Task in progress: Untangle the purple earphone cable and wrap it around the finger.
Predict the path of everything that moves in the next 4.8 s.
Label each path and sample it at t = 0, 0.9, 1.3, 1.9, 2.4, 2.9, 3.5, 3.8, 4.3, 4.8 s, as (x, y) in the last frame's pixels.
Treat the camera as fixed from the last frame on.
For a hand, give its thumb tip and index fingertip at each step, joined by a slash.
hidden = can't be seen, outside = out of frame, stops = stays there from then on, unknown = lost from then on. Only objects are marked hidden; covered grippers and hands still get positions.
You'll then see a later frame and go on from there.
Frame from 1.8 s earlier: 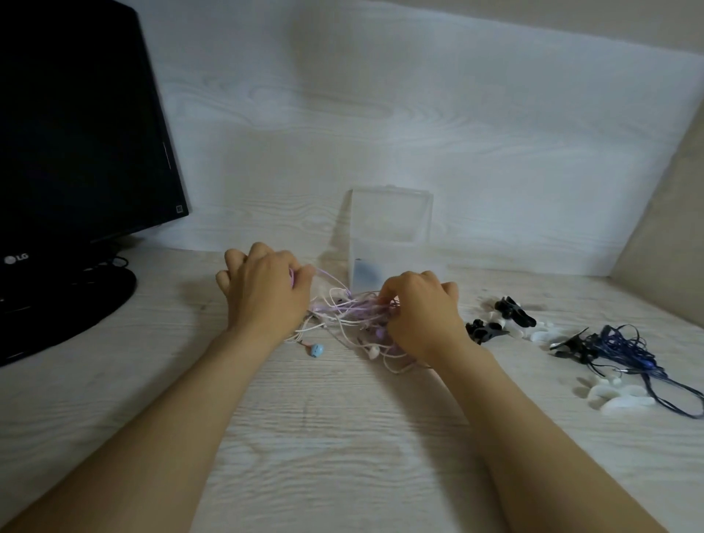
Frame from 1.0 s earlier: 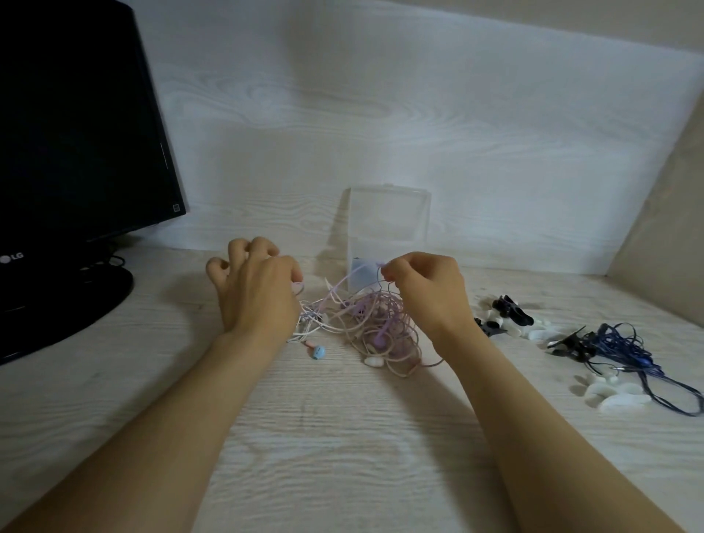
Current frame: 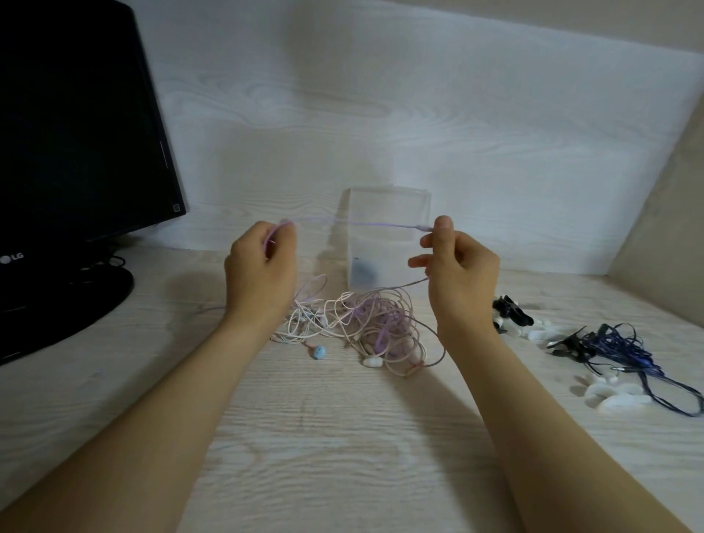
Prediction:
purple earphones: (352, 224) (409, 284) (387, 258) (358, 292) (375, 248) (382, 267) (378, 274) (373, 289) (354, 288) (348, 292)
tangled bunch of white and pastel earphones: (363, 324) (377, 325) (354, 324) (356, 327) (363, 318) (366, 324) (364, 326) (351, 321) (344, 324) (341, 323)
left hand: (292, 223)/(292, 255) (387, 317)/(381, 298) (335, 272)/(337, 273) (346, 276)/(346, 264) (368, 284)/(344, 274) (358, 290)/(350, 287) (372, 299)/(332, 296) (348, 280)/(316, 274) (324, 277)/(323, 289) (336, 272)/(341, 291)
right hand: (453, 216)/(424, 241) (415, 233)/(413, 239) (435, 234)/(440, 254) (355, 273)/(345, 287) (424, 234)/(414, 245) (444, 244)/(424, 244) (451, 219)/(437, 225) (407, 255)/(413, 237) (371, 294)/(376, 292) (348, 283)/(369, 287)

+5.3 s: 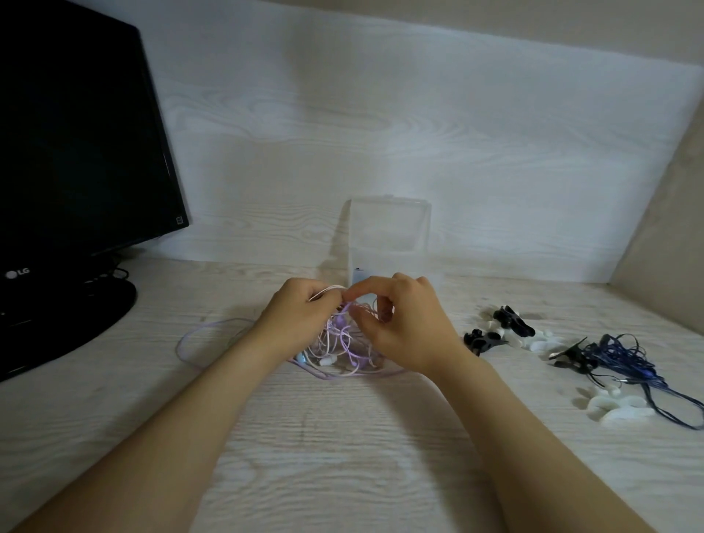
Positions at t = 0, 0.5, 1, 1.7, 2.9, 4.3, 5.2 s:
purple earphones: (342, 318) (351, 304) (352, 283) (383, 284) (375, 297) (364, 261) (362, 275)
tangled bunch of white and pastel earphones: (336, 343) (338, 342) (335, 336) (321, 330) (336, 349) (337, 337) (337, 337)
left hand: (344, 289)/(328, 317) (351, 293)/(357, 302) (338, 286)/(348, 294) (272, 272)/(293, 274) (369, 306)/(379, 271) (301, 260)/(308, 259) (310, 287)/(298, 305)
right hand: (353, 308)/(345, 299) (368, 296)/(377, 295) (373, 271)/(377, 288) (420, 253)/(407, 256) (407, 246)/(372, 262) (428, 258)/(421, 238) (449, 252)/(434, 270)

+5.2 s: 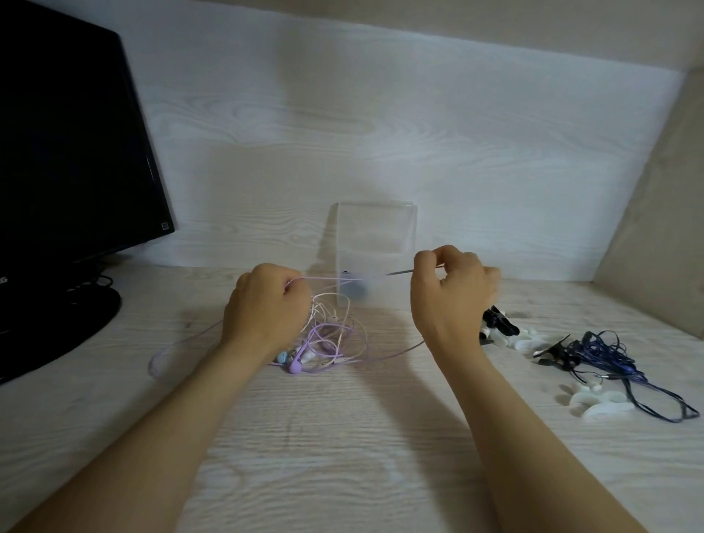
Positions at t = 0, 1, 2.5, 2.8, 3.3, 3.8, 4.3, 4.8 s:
purple earphones: (347, 278) (329, 317) (329, 309) (315, 301) (335, 280) (315, 284) (341, 303) (343, 297)
left hand: (295, 291)/(283, 309) (335, 272)/(346, 288) (329, 265)/(350, 265) (312, 264)/(329, 263) (333, 270)/(343, 300) (309, 241)/(336, 255) (348, 270)/(354, 300) (345, 268)/(370, 289)
right hand: (432, 254)/(418, 272) (362, 272)/(348, 298) (355, 283)/(352, 309) (337, 309)/(334, 326) (383, 248)/(379, 268) (343, 292)/(342, 315) (347, 300)/(343, 319) (381, 264)/(372, 276)

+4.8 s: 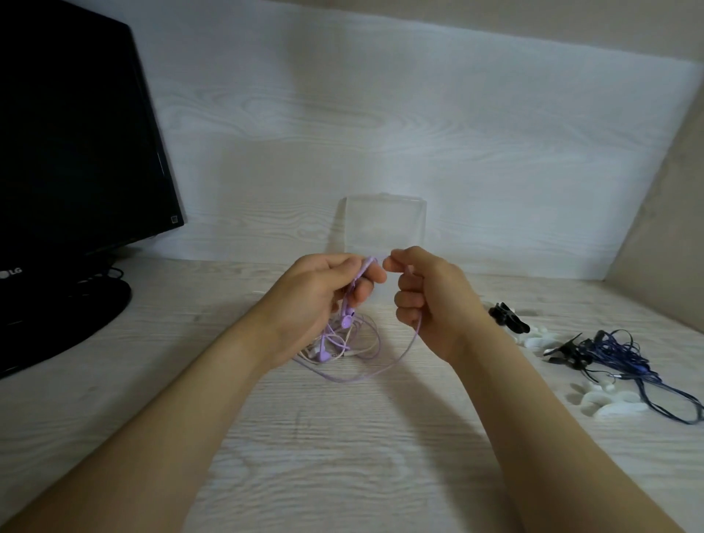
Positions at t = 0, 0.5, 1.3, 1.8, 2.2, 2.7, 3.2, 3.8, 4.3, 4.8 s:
purple earphones: (352, 291) (334, 280) (360, 276) (343, 285) (332, 266) (351, 276) (313, 254) (314, 259) (335, 286) (343, 277)
left hand: (354, 262)/(379, 283) (336, 246)/(353, 249) (360, 270)/(372, 291) (353, 255)/(373, 268) (330, 259)/(347, 250) (343, 284)/(370, 279) (307, 251)/(326, 254) (307, 257)/(326, 276) (336, 268)/(337, 297) (341, 261)/(350, 285)
right hand: (390, 258)/(381, 271) (344, 301)/(334, 320) (404, 242)/(405, 253) (389, 248)/(383, 263) (347, 300)/(347, 320) (384, 259)/(367, 272) (374, 291)/(337, 282) (449, 231)/(432, 240) (389, 248)/(371, 252) (383, 247)/(371, 262)

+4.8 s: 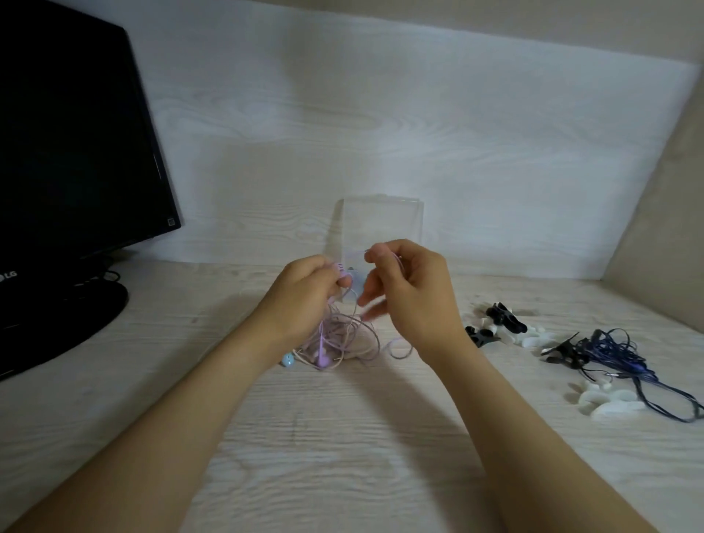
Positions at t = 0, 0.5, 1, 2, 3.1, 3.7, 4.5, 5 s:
purple earphones: (340, 278) (329, 278) (355, 286) (359, 280) (335, 279) (338, 277) (352, 287) (354, 296)
left hand: (337, 263)/(347, 286) (334, 253)/(347, 251) (339, 291)/(370, 291) (351, 282)/(374, 278) (332, 251)/(349, 263) (335, 245)/(350, 251) (342, 282)/(367, 292) (358, 283)/(381, 277)
right hand: (379, 248)/(367, 263) (347, 303)/(344, 324) (385, 245)/(384, 276) (380, 250)/(379, 281) (359, 291)/(363, 289) (355, 297)/(359, 315) (336, 288)/(355, 260) (365, 265)/(356, 274)

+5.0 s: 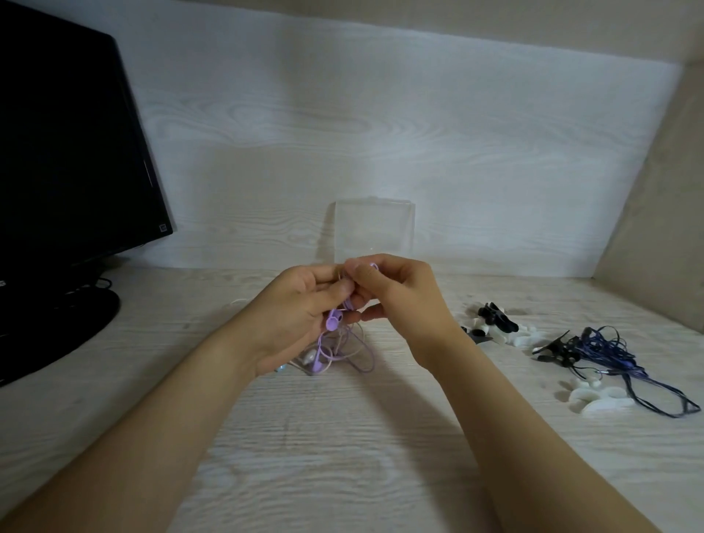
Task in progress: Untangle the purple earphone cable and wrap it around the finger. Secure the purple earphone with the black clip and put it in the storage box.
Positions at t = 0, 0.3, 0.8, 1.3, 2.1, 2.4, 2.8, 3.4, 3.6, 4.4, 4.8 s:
purple earphones: (344, 299) (341, 287) (339, 285) (363, 294) (401, 329) (368, 320) (361, 314) (363, 318) (366, 317) (372, 318) (367, 314)
black clip: (474, 334) (474, 334) (474, 334) (462, 332) (450, 330) (428, 314) (411, 311) (406, 303) (413, 310) (425, 300) (400, 300)
left hand: (348, 286)/(371, 279) (336, 279)/(358, 282) (332, 277)/(354, 277) (352, 284)/(371, 293) (387, 321)/(405, 325) (360, 313)/(371, 326) (356, 305)/(365, 321) (359, 307)/(368, 322) (361, 306)/(369, 323) (367, 309)/(374, 323) (361, 301)/(372, 320)
right hand: (355, 267)/(346, 277) (354, 274)/(342, 283) (351, 280)/(344, 278) (367, 297)/(370, 306) (421, 329)/(426, 322) (433, 310)/(420, 286) (401, 322)/(397, 288) (416, 311)/(392, 284) (402, 315)/(397, 291) (425, 315)/(417, 298) (386, 303)/(391, 285)

